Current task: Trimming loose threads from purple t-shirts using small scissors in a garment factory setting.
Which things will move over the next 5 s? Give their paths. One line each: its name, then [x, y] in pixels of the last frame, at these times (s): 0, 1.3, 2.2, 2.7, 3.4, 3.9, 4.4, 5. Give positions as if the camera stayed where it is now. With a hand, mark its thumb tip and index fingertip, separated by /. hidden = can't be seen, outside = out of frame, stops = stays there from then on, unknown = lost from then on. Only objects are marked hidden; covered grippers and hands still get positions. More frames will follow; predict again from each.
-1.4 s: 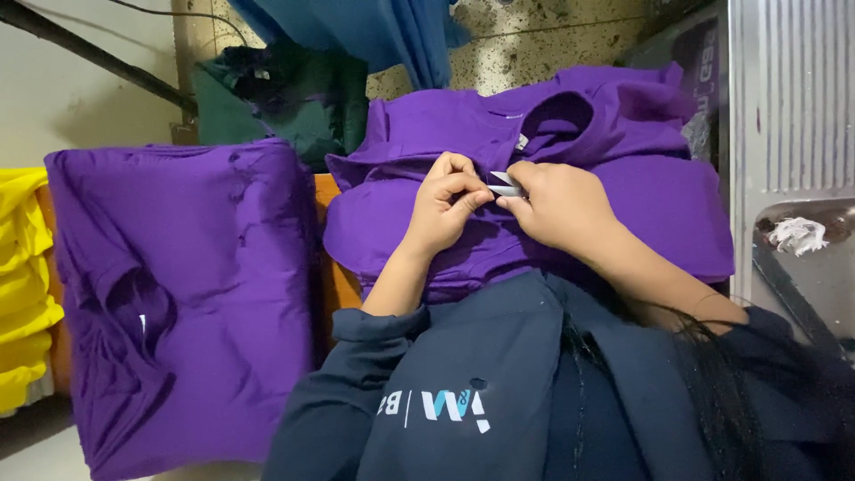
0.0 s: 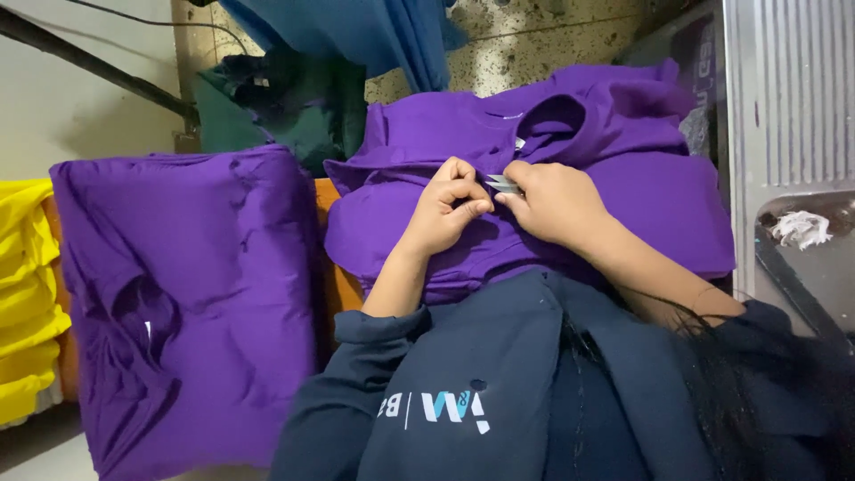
small thread snips: [506, 186] hidden [755, 237] [761, 281] [739, 278] [794, 260] [847, 243] [643, 239]
purple t-shirt: [514, 243] [514, 243] [525, 205] [545, 193] [532, 195] [536, 205] [533, 208] [502, 217]
left hand: [490, 202]/[489, 206] [395, 137]/[397, 127] [420, 245]/[432, 239] [645, 262]/[650, 248] [658, 280]/[640, 264] [672, 300]/[742, 288] [685, 304]/[707, 320] [658, 291]/[706, 312]
right hand: [506, 195]/[512, 183] [652, 88]/[652, 70] [770, 241]/[747, 226] [761, 265]/[754, 260] [762, 283]/[721, 260] [763, 216]/[777, 206] [789, 232]/[815, 219] [728, 238]/[717, 228]

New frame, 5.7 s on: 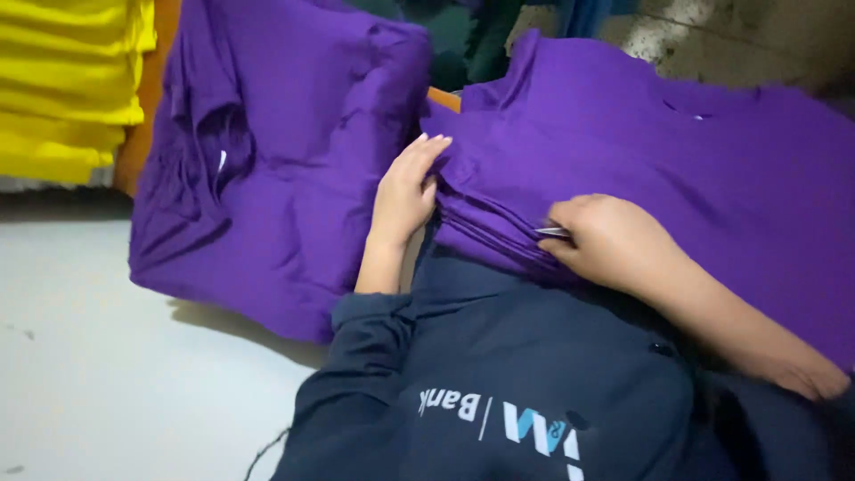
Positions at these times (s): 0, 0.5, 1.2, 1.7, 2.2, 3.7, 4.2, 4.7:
small thread snips: [556, 232] [547, 260] [552, 265] [559, 260] [562, 273] [610, 254] [616, 264] [601, 257]
purple t-shirt: [621, 200] [614, 206] [596, 209] [601, 210] [624, 209] [654, 218] stops
left hand: [430, 179]/[451, 142] [402, 177]/[418, 194] [451, 223]/[448, 221] [424, 211]/[438, 191] [440, 215]/[440, 218] [562, 236]/[552, 238] [567, 263]/[572, 255] [568, 243]/[560, 247]
right hand: [547, 246]/[560, 233] [548, 269]/[567, 265] [548, 279]/[554, 261] [557, 268]/[560, 266] [546, 294]/[558, 277] [596, 266]/[602, 253] [606, 281]/[608, 261] [603, 269]/[603, 263]

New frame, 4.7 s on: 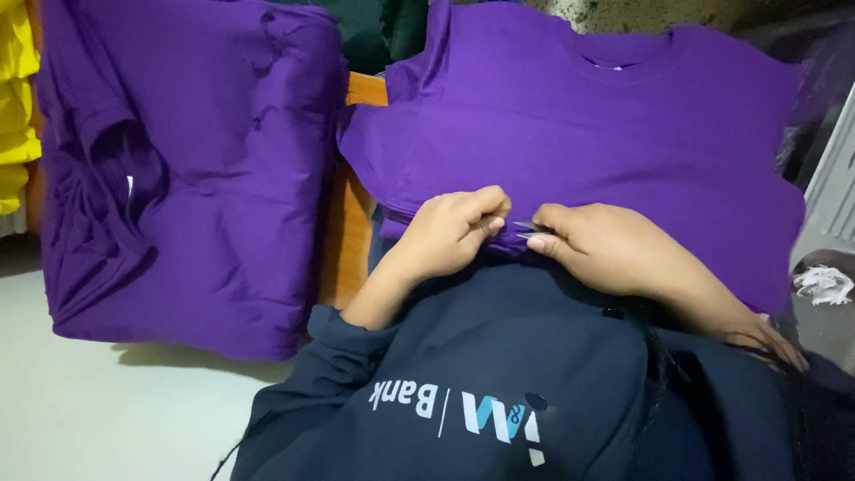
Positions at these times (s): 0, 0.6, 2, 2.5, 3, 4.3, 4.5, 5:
small thread snips: [537, 230] hidden [744, 251] [788, 223] hidden [780, 212] [785, 214] [777, 216]
purple t-shirt: [581, 187] [633, 193] [662, 157] [719, 135] [699, 160] [668, 157] [655, 156] [662, 158]
left hand: [503, 220]/[496, 224] [512, 141]/[558, 93] [717, 10]/[715, 70] [725, 93]/[721, 157] [717, 171]/[704, 172] [690, 229]/[692, 215] [674, 226]/[678, 214] [679, 233]/[681, 220]
right hand: [539, 241]/[541, 235] [781, 204]/[747, 190] [728, 257]/[684, 275] [785, 178]/[773, 171] [806, 199]/[797, 188] [766, 230]/[788, 217] [774, 235]/[790, 219] [765, 237]/[786, 220]

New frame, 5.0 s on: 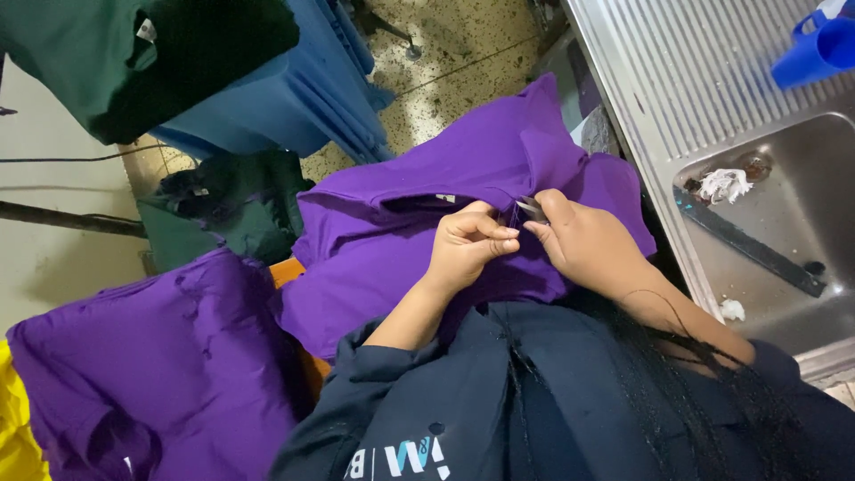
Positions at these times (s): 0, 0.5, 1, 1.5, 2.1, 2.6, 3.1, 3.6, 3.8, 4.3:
small thread snips: [532, 208] [537, 206] [529, 205] [522, 218] [537, 193] [543, 201] [548, 198] [532, 191] [533, 197] [512, 212]
left hand: [510, 246]/[503, 237] [513, 253]/[507, 241] [514, 256]/[508, 243] [480, 206]/[476, 210] [473, 208]/[486, 203] [489, 202]/[492, 197] [505, 223]/[490, 191] [483, 199]/[479, 201] [487, 207]/[483, 207] [496, 225]/[492, 218]
right hand: [533, 226]/[541, 206] [538, 222]/[544, 205] [533, 221]/[540, 208] [501, 219]/[518, 197] [522, 198]/[520, 200] [513, 201]/[515, 190] [510, 195]/[520, 181] [512, 200]/[512, 197] [520, 221]/[526, 193] [521, 227]/[530, 209]

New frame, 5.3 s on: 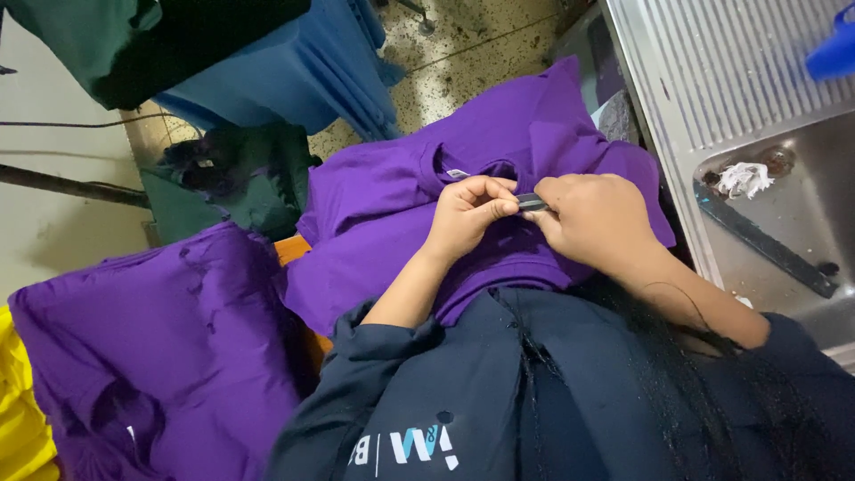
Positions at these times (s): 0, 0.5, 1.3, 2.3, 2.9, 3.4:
small thread snips: [533, 203] [563, 176] [572, 139] [458, 208] [450, 221] [443, 216]
purple t-shirt: [474, 194] [477, 202] [467, 212] [450, 216] stops
left hand: [514, 205]/[510, 200] [427, 149]/[428, 151] [397, 239]/[399, 224] [423, 230]/[407, 206] [424, 236]/[417, 232] [431, 242]/[424, 235]
right hand: [535, 216]/[545, 202] [531, 204]/[535, 178] [528, 157]/[536, 146] [436, 216]/[443, 217] [443, 241]/[441, 212] [444, 230]/[452, 214]

